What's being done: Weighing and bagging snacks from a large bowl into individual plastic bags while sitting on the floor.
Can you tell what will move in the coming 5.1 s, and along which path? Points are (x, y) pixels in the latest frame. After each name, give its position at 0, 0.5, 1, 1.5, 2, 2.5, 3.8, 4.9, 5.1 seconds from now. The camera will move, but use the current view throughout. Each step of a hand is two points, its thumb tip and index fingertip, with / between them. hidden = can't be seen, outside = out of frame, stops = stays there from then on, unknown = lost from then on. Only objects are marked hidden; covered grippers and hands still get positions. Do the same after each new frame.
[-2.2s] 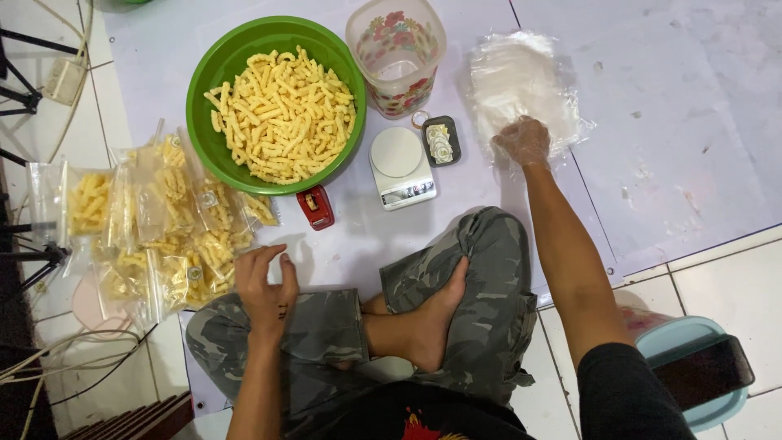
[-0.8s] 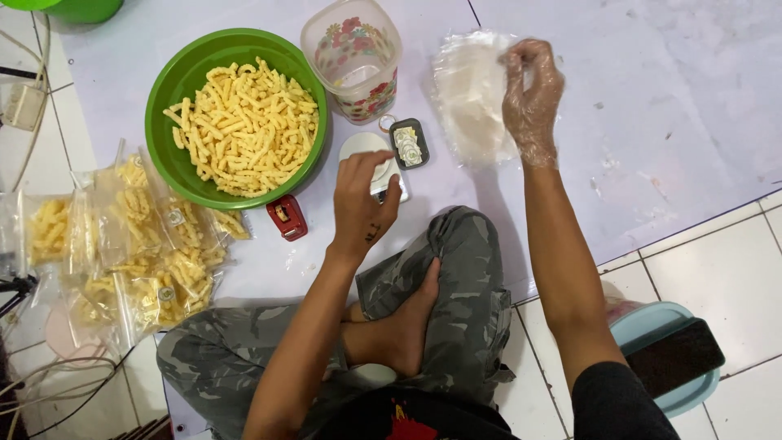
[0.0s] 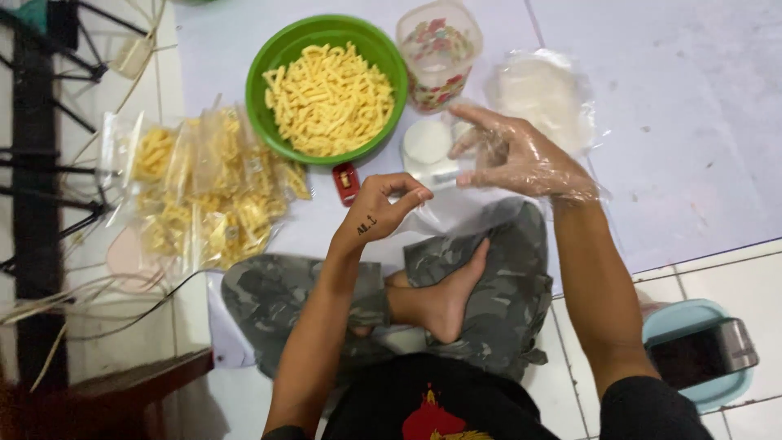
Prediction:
clear plastic bag: (455, 181) (436, 190) (358, 181) (332, 186) (351, 199) (363, 205) (372, 208) (370, 193) (370, 193)
left hand: (428, 192)/(429, 200) (383, 208)/(389, 199) (368, 195)/(373, 187) (355, 190)/(362, 200) (359, 189)/(362, 190) (376, 194)/(363, 204) (373, 212)/(368, 219) (358, 211)/(365, 191) (348, 208)/(355, 199)
right hand: (463, 189)/(449, 114) (459, 137)/(463, 134) (370, 225)/(378, 188) (359, 244)/(364, 202) (360, 244)/(368, 201) (389, 213)/(389, 200) (386, 208)/(390, 192) (397, 189)/(396, 187) (389, 202)/(390, 199)

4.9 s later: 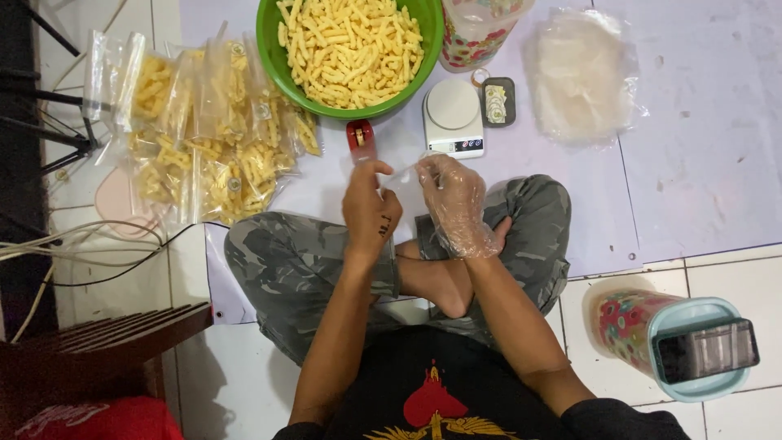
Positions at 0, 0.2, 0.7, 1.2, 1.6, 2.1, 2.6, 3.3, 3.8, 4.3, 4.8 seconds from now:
clear plastic bag: (393, 174) (393, 173) (398, 165) (398, 172) (413, 201) (387, 237) (383, 224) (382, 225) (383, 224) (387, 240) (394, 237)
left hand: (378, 192)/(389, 171) (367, 188)/(375, 179) (371, 187)/(385, 178) (382, 199)/(403, 190) (425, 218)/(393, 160) (354, 204)/(364, 207) (315, 186)/(327, 187) (312, 178)/(328, 184) (309, 179)/(324, 181) (323, 183)/(336, 188) (328, 179)/(342, 183)
right hand: (423, 172)/(424, 170) (413, 186)/(415, 182) (425, 190)/(420, 180) (427, 191)/(419, 170) (427, 182)/(428, 182) (428, 225)/(427, 220) (437, 208)/(434, 186) (449, 217)/(447, 204) (440, 203)/(440, 186) (448, 219)/(477, 232) (448, 206)/(455, 212)

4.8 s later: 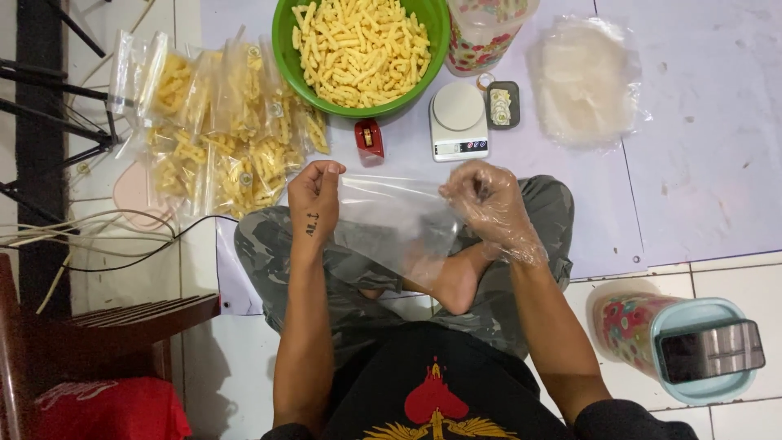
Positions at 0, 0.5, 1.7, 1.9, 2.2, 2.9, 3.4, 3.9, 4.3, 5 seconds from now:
clear plastic bag: (393, 222) (396, 212) (417, 189) (416, 183) (411, 148) (396, 128) (400, 124) (453, 138) (443, 150) (403, 166)
small white sachet: hidden hidden hidden hidden hidden (492, 100) (510, 88) (452, 155) (465, 234) (465, 225)
left hand: (331, 166)/(344, 170) (341, 159)/(314, 139) (405, 183)/(409, 181) (403, 187)/(405, 176) (384, 174)/(389, 163) (377, 157)/(380, 147) (391, 155)/(390, 134) (437, 162)/(431, 148) (424, 164)/(418, 152) (405, 179)/(401, 163)
right hand: (445, 192)/(452, 197) (441, 178)/(439, 166) (437, 179)/(418, 172) (435, 173)/(419, 170) (458, 138)/(448, 128) (504, 112)/(504, 110) (513, 93)/(513, 91) (451, 154)/(462, 152) (466, 155)/(463, 152) (463, 224)/(469, 217)

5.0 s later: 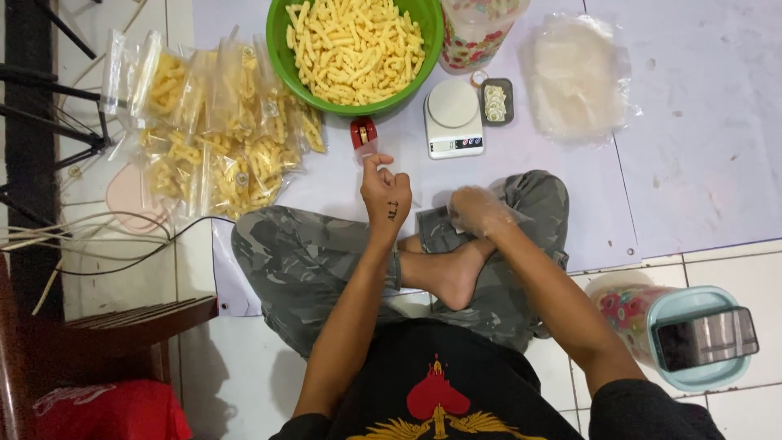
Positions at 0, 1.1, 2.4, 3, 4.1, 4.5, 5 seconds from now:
clear plastic bag: (393, 165) (417, 153) (390, 126) (323, 59) outside (331, 9) (348, 12)
small white sachet: (456, 224) (431, 156) hidden hidden hidden hidden hidden
left hand: (396, 178)/(392, 162) (420, 179)/(409, 169) (384, 153)/(368, 139) (317, 84)/(300, 57) (301, 25)/outside (314, 24)/(317, 3) (332, 24)/outside
right hand: (454, 223)/(460, 215) (438, 164)/(435, 155) (453, 117)/(433, 117) (361, 99)/(333, 35) (356, 84)/(355, 78) (362, 43)/(359, 24) (355, 18)/(356, 15)

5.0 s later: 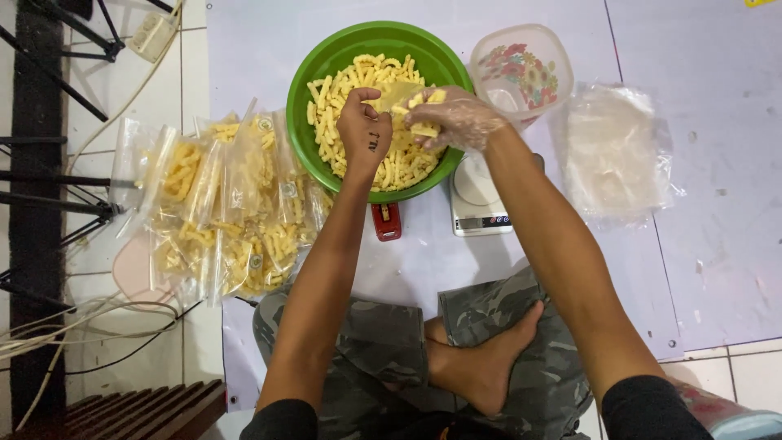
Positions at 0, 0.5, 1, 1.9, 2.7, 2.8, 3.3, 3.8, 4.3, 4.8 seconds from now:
clear plastic bag: (397, 108) (397, 106) (380, 112) (365, 134) (387, 133) (388, 133) (391, 125) (390, 127) (389, 125) (383, 132)
portion of yellow snack sticks: (422, 114) (406, 115) (380, 112) (367, 134) (393, 127) (393, 127) (399, 110) (390, 119) (386, 116) (383, 127)
left hand: (380, 118)/(378, 96) (383, 111)/(387, 101) (340, 103)/(339, 81) (336, 120)/(337, 108) (367, 113)/(368, 118) (366, 112)/(367, 115) (366, 110)/(370, 99) (361, 110)/(365, 98) (360, 109)/(366, 97) (363, 109)/(364, 89)
right hand: (409, 123)/(408, 115) (409, 105)/(414, 107) (423, 76)/(415, 83) (389, 179)/(389, 160) (395, 128)/(400, 102) (403, 129)/(400, 116) (397, 86)/(399, 79) (387, 108)/(397, 87) (400, 109)/(395, 102) (391, 113)/(371, 93)

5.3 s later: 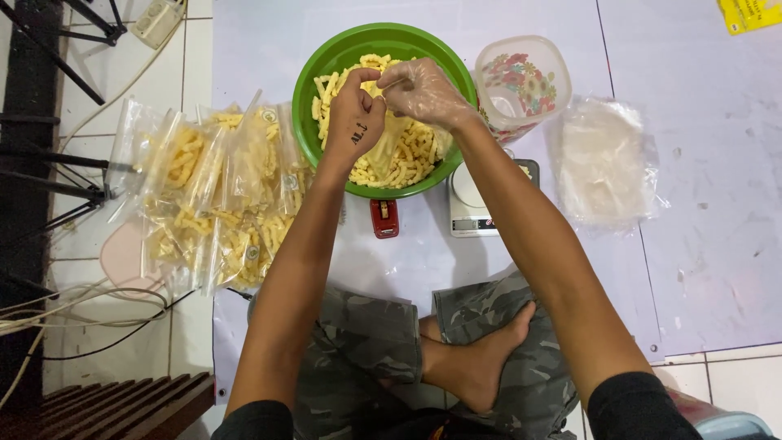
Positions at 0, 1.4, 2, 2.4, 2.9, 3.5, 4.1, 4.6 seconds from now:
clear plastic bag: (389, 128) (482, 226) (504, 208) (490, 188) (486, 191) (486, 191) (496, 254) (447, 227)
portion of yellow snack sticks: (389, 132) (470, 238) (495, 216) (489, 175) (486, 181) (486, 181) (492, 258) (440, 229)
left hand: (376, 102)/(379, 75) (445, 184)/(452, 171) (478, 194)/(483, 192) (464, 207)/(471, 208) (453, 249)/(440, 224) (444, 256)/(432, 233) (447, 218)/(445, 225) (426, 224)/(437, 213)
right hand: (389, 96)/(376, 90) (563, 227)/(548, 220) (541, 209)/(533, 203) (519, 223)/(515, 201) (524, 227)/(522, 211) (507, 236)/(514, 205) (509, 220)/(507, 218) (483, 226)/(488, 194)

